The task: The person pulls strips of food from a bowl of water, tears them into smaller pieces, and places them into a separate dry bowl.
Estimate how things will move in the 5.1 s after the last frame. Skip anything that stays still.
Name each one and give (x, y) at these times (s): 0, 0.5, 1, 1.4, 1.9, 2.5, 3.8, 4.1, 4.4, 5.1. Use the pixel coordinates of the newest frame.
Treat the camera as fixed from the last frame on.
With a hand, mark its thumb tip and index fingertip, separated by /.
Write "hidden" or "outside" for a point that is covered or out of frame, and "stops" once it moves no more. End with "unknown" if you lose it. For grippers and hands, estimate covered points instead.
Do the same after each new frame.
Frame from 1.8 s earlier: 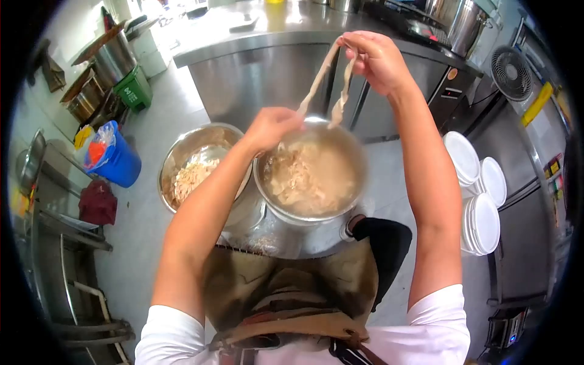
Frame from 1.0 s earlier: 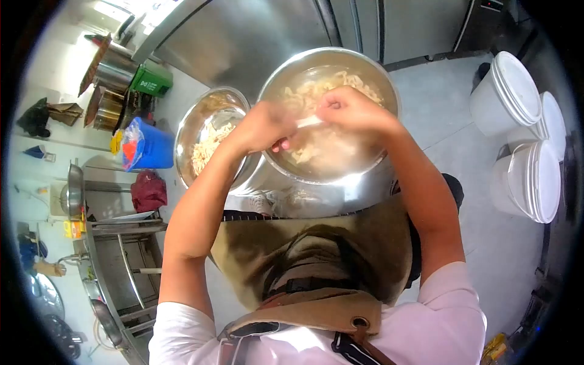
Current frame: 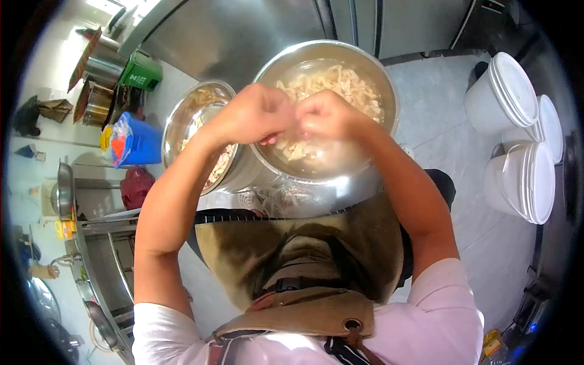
long pale food strip: (292, 115) (291, 112) (249, 74) (238, 78) (238, 18) (305, 106) (292, 121) (294, 127) (301, 128) (306, 131)
left hand: (290, 123)/(283, 128) (282, 104)/(278, 112) (197, 41)/(200, 45) (186, 29)/(197, 27) (196, 1)/(191, 19) (273, 84)/(270, 71) (304, 127)/(296, 124) (306, 131)/(298, 129) (304, 129)/(293, 128) (301, 124)/(297, 116)
right hand: (303, 126)/(297, 129) (299, 120)/(286, 120) (293, 122)/(290, 130) (275, 88)/(267, 95) (268, 46)/(269, 56) (310, 114)/(303, 117) (314, 129)/(315, 131) (314, 133)/(316, 129) (318, 134)/(316, 136) (325, 129)/(314, 136)

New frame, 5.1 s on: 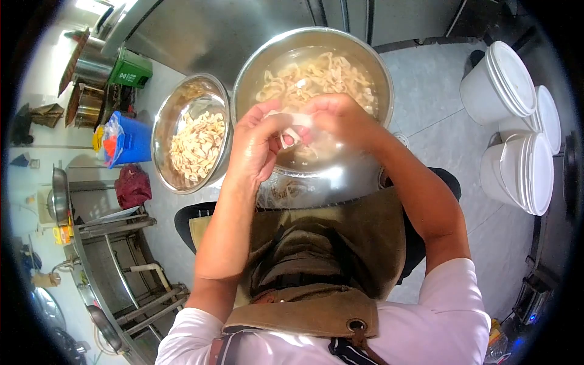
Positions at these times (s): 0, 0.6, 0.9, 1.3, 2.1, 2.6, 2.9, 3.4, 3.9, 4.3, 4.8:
long pale food strip: (294, 122) (294, 143) (281, 131) (278, 120) hidden hidden hidden hidden hidden hidden hidden
long pale food strip: hidden hidden hidden hidden hidden hidden hidden hidden (234, 18) (266, 71) (279, 67)
left hand: (288, 115)/(284, 107) (299, 123)/(305, 125) (299, 124)/(306, 126) (255, 122)/(264, 125) (179, 141)/(173, 135) (176, 140)/(177, 138) (289, 137)/(288, 130) (205, 25)/(209, 34) (212, 27)/(224, 35) (256, 57)/(253, 66) (264, 60)/(268, 69)
right hand: (314, 120)/(302, 127) (311, 126)/(310, 125) (311, 123)/(309, 117) (333, 101)/(327, 101) (257, 206)/(260, 202) (274, 199)/(277, 196) (281, 150)/(287, 150) (209, 29)/(211, 28) (251, 5)/(248, 17) (269, 67)/(272, 76) (288, 77)/(279, 81)

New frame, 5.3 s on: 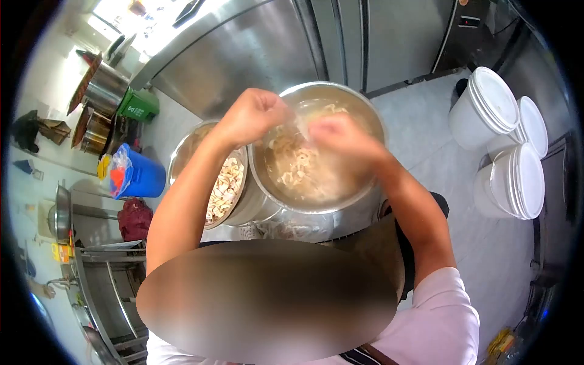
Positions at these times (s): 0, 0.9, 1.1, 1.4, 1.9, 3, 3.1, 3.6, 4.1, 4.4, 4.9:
long pale food strip: (302, 126) (280, 107) (269, 103) (305, 119) (299, 116) (274, 133) (272, 135) (274, 139) (276, 145) (271, 146) (231, 146)
left hand: (290, 109)/(288, 120) (265, 95)/(263, 106) (261, 104)/(260, 105) (306, 127)/(307, 115) (288, 112)/(285, 115) (229, 122)/(234, 124) (224, 127)/(230, 128) (270, 154)/(276, 154) (265, 165)/(272, 170) (262, 185)/(269, 187) (237, 190)/(243, 184)
right hand: (315, 134)/(305, 131) (314, 126)/(311, 138) (322, 128)/(314, 139) (311, 125)/(299, 134) (303, 118)/(303, 136) (326, 151)/(328, 160) (326, 149)/(326, 155) (271, 154)/(271, 145) (293, 133)/(291, 138) (286, 107)/(285, 114) (231, 100)/(229, 107)

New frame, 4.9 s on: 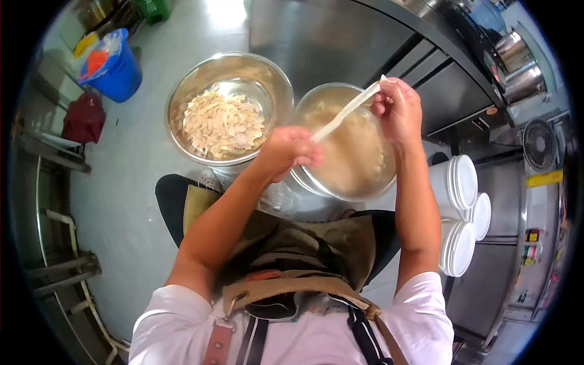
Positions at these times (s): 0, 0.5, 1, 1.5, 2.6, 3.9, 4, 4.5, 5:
long pale food strip: (348, 109) (333, 65) hidden hidden hidden hidden hidden hidden hidden
long pale food strip: hidden hidden hidden hidden hidden (452, 116) (443, 127) (397, 148) (378, 112)
left hand: (314, 146)/(318, 143) (288, 167)/(293, 167) (254, 197)/(254, 199) (263, 205)/(260, 201) (372, 154)/(369, 145) (423, 141)/(423, 135) (422, 137)/(423, 136) (383, 151)/(379, 152) (350, 125)/(350, 129)
right hand: (384, 82)/(379, 85) (352, 40)/(348, 48) (248, 119)/(251, 119) (345, 147)/(346, 148) (375, 148)/(373, 139) (480, 97)/(470, 90) (465, 107)/(458, 99) (416, 136)/(413, 128) (386, 103)/(386, 96)

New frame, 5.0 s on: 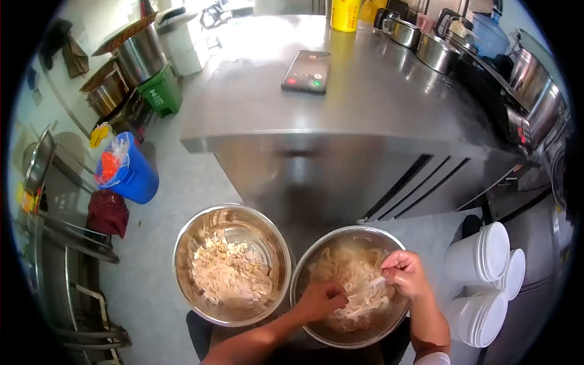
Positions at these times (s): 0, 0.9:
long pale food strip: (374, 283) (361, 301)
left hand: (343, 298)/(345, 299) (353, 300)/(357, 278)
right hand: (384, 274)/(384, 268) (360, 289)/(358, 288)

